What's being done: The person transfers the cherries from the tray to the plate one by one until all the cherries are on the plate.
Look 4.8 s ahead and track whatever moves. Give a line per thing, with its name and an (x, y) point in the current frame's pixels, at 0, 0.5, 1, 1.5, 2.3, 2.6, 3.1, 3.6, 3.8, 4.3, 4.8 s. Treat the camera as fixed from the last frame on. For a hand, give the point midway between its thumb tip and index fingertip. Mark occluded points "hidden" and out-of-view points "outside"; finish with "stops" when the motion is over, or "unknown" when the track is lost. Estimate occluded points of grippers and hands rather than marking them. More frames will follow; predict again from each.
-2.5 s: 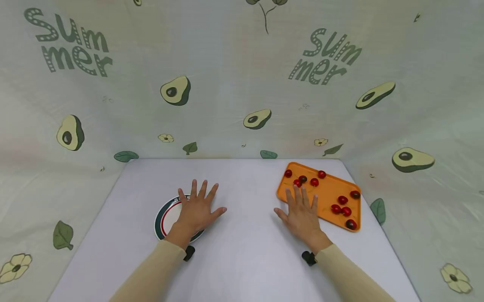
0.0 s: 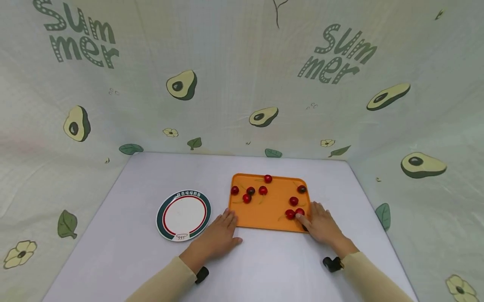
orange rectangular tray: (269, 202) (264, 208) (262, 210) stops

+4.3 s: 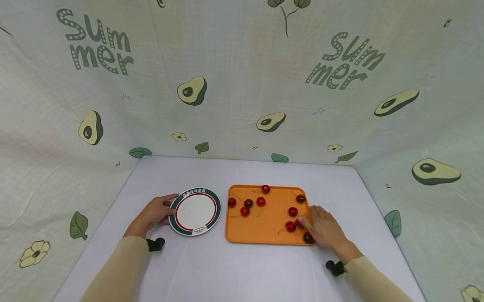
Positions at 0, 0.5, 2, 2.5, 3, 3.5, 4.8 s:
red cherry with stem: (261, 201) (261, 201) (259, 204) (259, 202) (245, 191) (217, 196) (193, 208)
right hand: (308, 216) (276, 210) (272, 214) (273, 210) (259, 198) (230, 202) (206, 209)

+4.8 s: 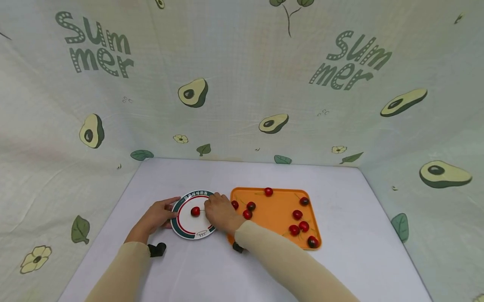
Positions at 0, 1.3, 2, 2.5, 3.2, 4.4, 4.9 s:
right hand: (208, 212) (233, 208) (298, 213) (318, 224) (314, 223) (313, 224) (307, 215)

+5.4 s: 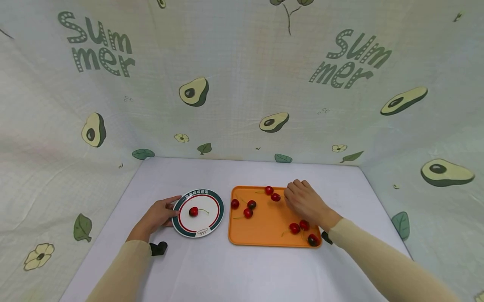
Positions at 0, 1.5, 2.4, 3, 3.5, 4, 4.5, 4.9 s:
red cherry with stem: (275, 197) (202, 205) (194, 206) stops
right hand: (290, 201) (211, 206) (210, 206) (248, 196) (286, 207) (295, 229) (289, 227) (292, 213)

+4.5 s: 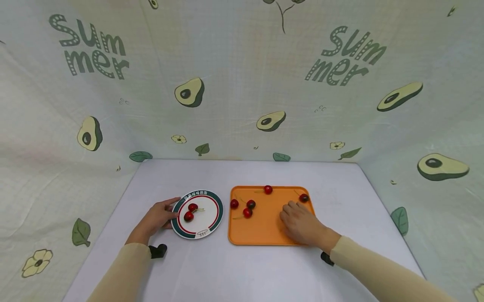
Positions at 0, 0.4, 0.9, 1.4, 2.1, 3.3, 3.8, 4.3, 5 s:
red cherry with stem: (293, 226) (293, 226) (293, 226) (294, 225) (281, 217) (271, 203) (268, 195) (244, 189) (210, 191)
right hand: (288, 225) (290, 212) (289, 222) (292, 219) (293, 217) (284, 205) (281, 197) (256, 191) (221, 194)

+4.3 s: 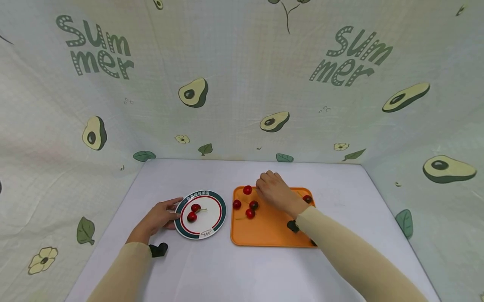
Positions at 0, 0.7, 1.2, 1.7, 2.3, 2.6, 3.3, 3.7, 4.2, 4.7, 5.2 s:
red cherry with stem: (247, 190) (213, 191) (205, 198) (199, 202) stops
right hand: (259, 191) (224, 194) (215, 199) (207, 202) (204, 201) (204, 201) (207, 200) (222, 198) (264, 195) (304, 203) (322, 222)

